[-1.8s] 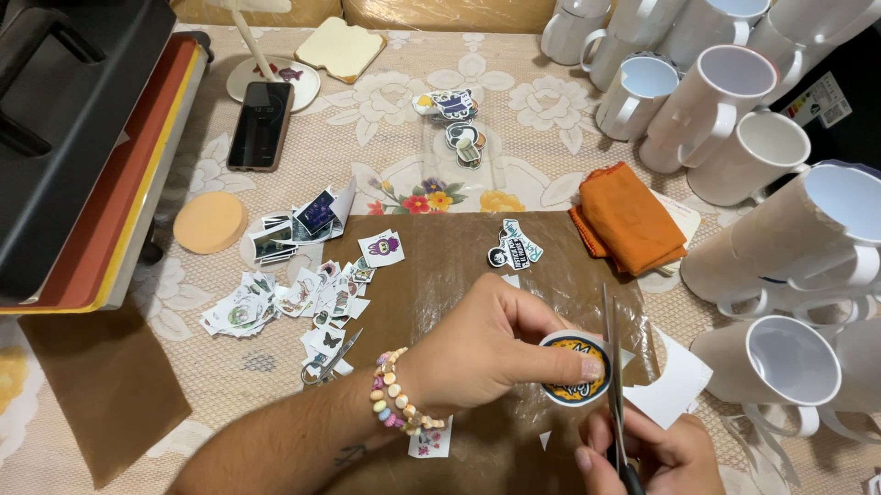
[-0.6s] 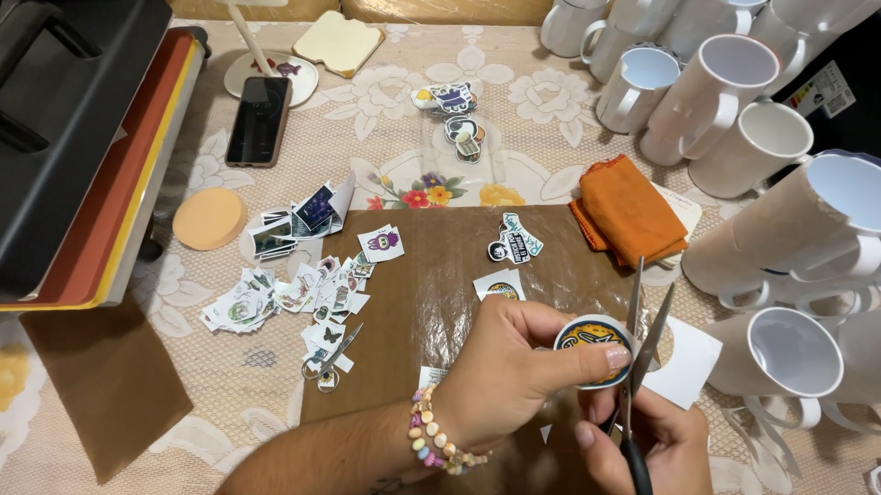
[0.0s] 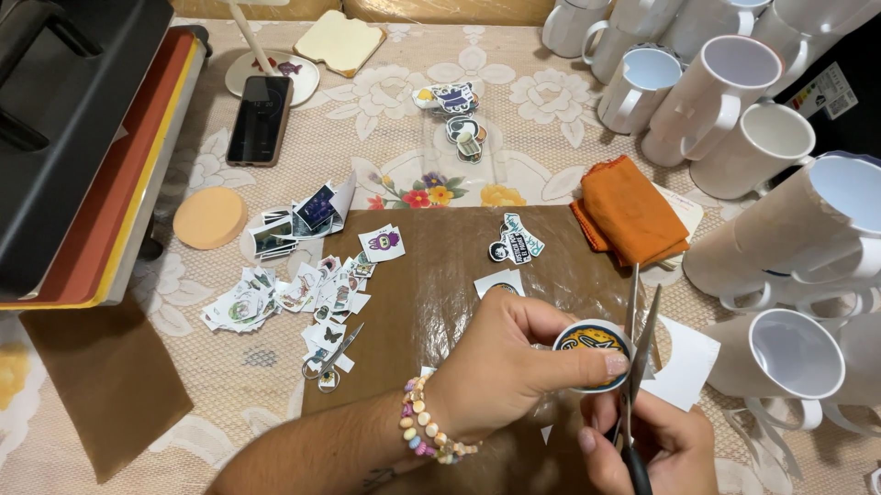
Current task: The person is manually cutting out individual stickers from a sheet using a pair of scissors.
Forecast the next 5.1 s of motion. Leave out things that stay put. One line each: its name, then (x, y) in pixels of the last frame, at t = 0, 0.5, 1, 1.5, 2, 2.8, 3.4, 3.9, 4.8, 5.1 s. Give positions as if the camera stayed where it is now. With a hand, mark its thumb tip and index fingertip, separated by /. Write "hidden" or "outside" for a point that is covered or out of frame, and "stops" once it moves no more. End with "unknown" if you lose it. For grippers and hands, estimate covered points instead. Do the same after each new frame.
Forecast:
round orange and black sticker: (593, 356) (591, 361) (601, 353) (599, 351) (601, 351) (591, 357) (590, 355) (589, 372) (584, 377) (582, 382)
black-handled scissors: (629, 395) (630, 398) (634, 398) (636, 391) (635, 392) (629, 400) (628, 399) (625, 406) (625, 407) (624, 414)
left hand: (629, 366)/(613, 403) (627, 375)/(614, 402) (637, 372)/(615, 408) (630, 352)/(608, 402) (630, 354)/(614, 393) (615, 364)/(606, 367) (616, 370)/(618, 361) (622, 372)/(602, 403) (611, 379)/(603, 385) (602, 392)/(601, 381)
right hand: (581, 427)/(603, 441) (582, 435)/(606, 452) (582, 429)/(607, 445) (580, 429)/(603, 439) (581, 421)/(602, 435) (581, 436)/(600, 455) (576, 438)/(596, 456) (576, 441)/(603, 451) (577, 446)/(603, 464) (578, 455)/(611, 475)

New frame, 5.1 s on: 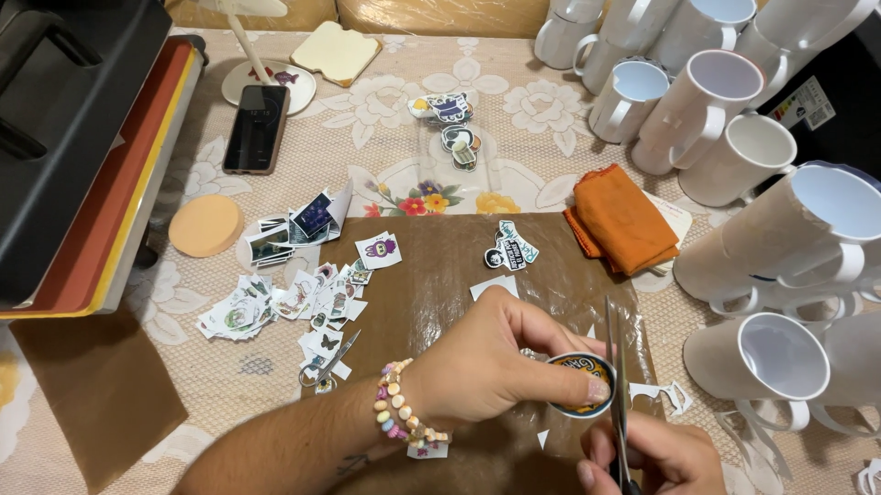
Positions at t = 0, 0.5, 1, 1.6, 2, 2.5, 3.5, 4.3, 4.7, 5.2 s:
round orange and black sticker: (580, 385) (586, 358) (590, 373) (581, 371) (577, 372) (586, 364) (586, 378) (593, 376) (592, 362) (596, 371)
left hand: (599, 394)/(598, 383) (605, 354)/(611, 356) (615, 367)/(601, 400) (606, 368)/(603, 381) (600, 380)/(602, 371) (598, 358)/(602, 364) (604, 376)/(605, 372) (616, 380)/(615, 379) (617, 361)/(612, 395) (620, 371)/(602, 414)
right hand: (576, 458)/(608, 477) (574, 440)/(594, 458) (576, 440)/(606, 455) (572, 437)/(603, 456) (575, 448)/(601, 465) (579, 442)/(596, 458) (579, 450)/(609, 470) (588, 453)/(616, 479) (575, 438)/(598, 453) (576, 433)/(599, 447)

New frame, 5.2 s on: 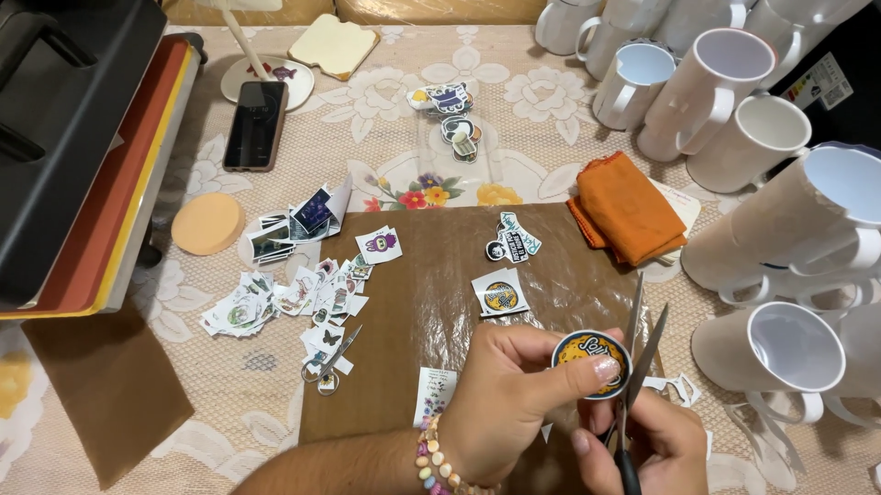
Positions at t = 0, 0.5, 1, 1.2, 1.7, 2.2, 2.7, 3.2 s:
round orange and black sticker: (592, 364) (592, 363) (594, 365) (596, 366) (594, 371) (592, 383) (590, 398) (584, 403)
black-handled scissors: (625, 400) (628, 397) (634, 402) (635, 404) (637, 418) (638, 429) (641, 442) (647, 440)
left hand: (616, 365)/(598, 409) (617, 363)/(601, 407) (618, 370)/(612, 382) (618, 373)/(615, 378) (618, 384)/(616, 381) (614, 397)/(608, 394) (610, 419)/(605, 410) (600, 423)/(598, 412)
right hand: (574, 427)/(599, 442) (577, 431)/(604, 445) (588, 441)/(609, 458) (591, 444)/(610, 460) (594, 450)/(625, 481) (594, 474)/outside (634, 492)/outside (635, 489)/outside

